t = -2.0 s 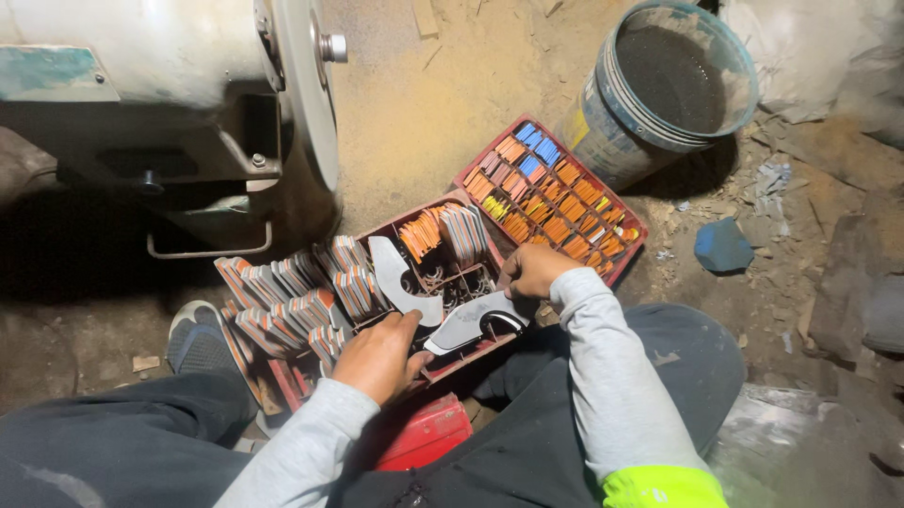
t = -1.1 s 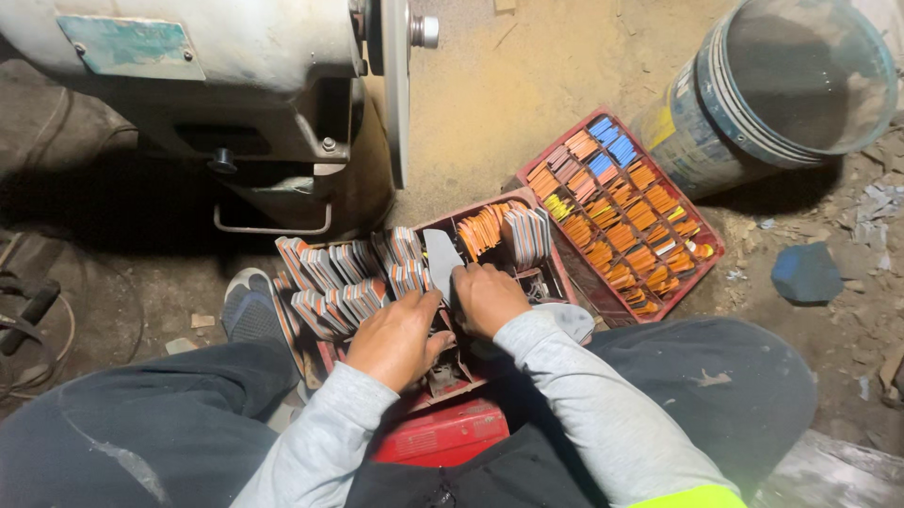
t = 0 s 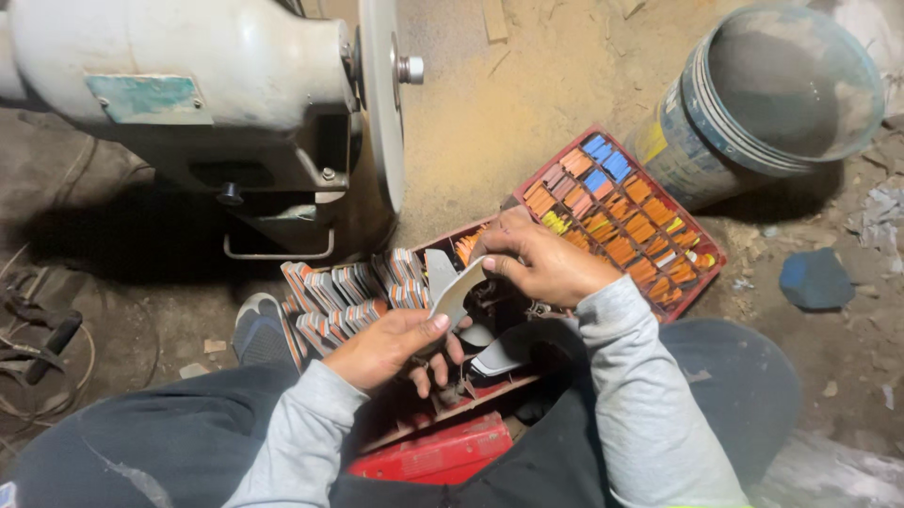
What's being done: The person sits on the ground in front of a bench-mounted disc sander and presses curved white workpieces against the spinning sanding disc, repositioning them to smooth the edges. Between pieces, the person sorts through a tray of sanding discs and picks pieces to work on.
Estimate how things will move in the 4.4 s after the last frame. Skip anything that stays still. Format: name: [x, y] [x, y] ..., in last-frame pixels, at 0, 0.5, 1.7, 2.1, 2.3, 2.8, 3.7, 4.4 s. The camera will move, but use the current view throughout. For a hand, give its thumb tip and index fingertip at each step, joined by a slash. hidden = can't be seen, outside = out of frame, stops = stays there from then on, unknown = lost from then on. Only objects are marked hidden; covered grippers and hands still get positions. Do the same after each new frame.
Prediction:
curved white workpiece: [456, 292] [489, 299] [401, 206] [426, 257] [410, 212] [402, 197] [411, 216] [400, 209]
left hand: [439, 320]/[462, 333] [463, 318]/[474, 352] [417, 267]/[421, 259] [419, 306]/[392, 270] [425, 275]/[420, 252] [413, 256]/[413, 258] [424, 280]/[416, 256] [411, 276]/[415, 274]
right hand: [484, 267]/[478, 260] [517, 285]/[522, 284] [432, 220]/[407, 184] [458, 240]/[438, 227] [437, 218]/[416, 187] [424, 214]/[405, 174] [437, 223]/[416, 185] [420, 228]/[402, 177]

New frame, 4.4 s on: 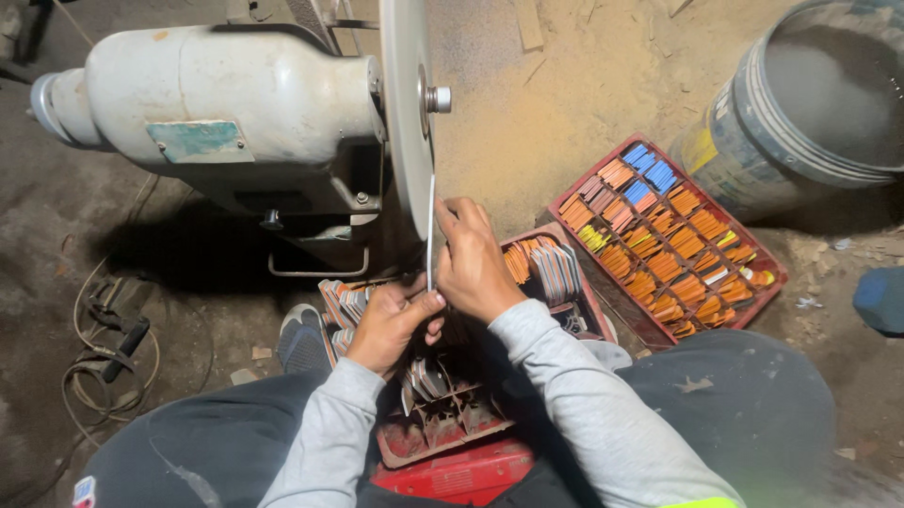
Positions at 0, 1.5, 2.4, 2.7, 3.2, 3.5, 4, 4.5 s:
curved white workpiece: [431, 233] [456, 264] [434, 235] [432, 282] [434, 220] [435, 248] [429, 284] [434, 200]
left hand: [442, 296]/[447, 294] [481, 328]/[454, 264] [448, 303]/[449, 271] [453, 344]/[413, 296] [449, 284]/[447, 253] [446, 317]/[448, 280] [441, 345]/[400, 290] [449, 270]/[446, 242]
right hand: [452, 248]/[434, 198] [478, 236]/[479, 231] [462, 256]/[438, 221] [474, 282]/[458, 283] [457, 236]/[435, 206] [456, 267]/[438, 237] [469, 283]/[447, 270] [464, 211]/[432, 176]

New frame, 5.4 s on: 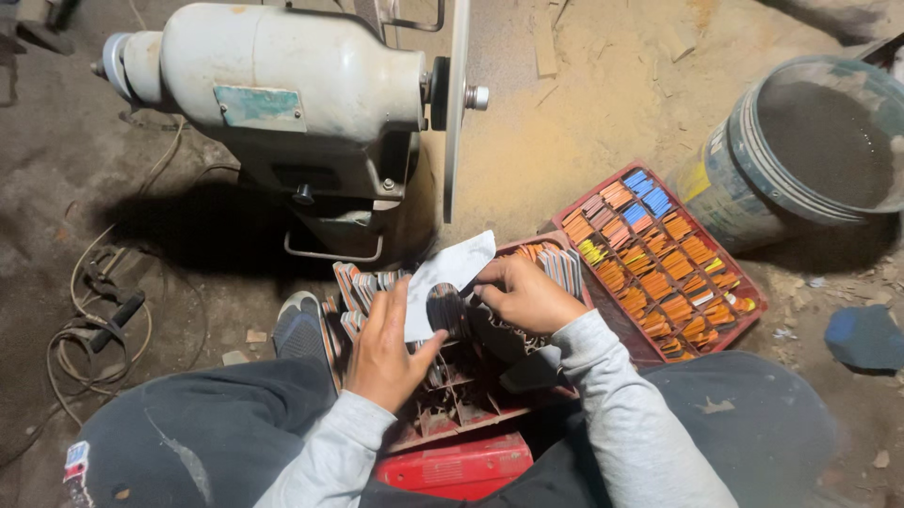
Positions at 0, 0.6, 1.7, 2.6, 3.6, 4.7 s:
curved white workpiece: [441, 272] [456, 200] [482, 245] [451, 230] [469, 272] [449, 289]
left hand: [440, 336]/[404, 277] [463, 259]/[463, 250] [478, 304]/[466, 263] [457, 294]/[465, 276] [471, 325]/[457, 282] [430, 338]/[415, 295]
right hand: [479, 291]/[471, 288] [476, 219]/[458, 187] [474, 273]/[485, 258] [470, 256]/[456, 213] [499, 269]/[480, 238] [502, 292]/[468, 267]

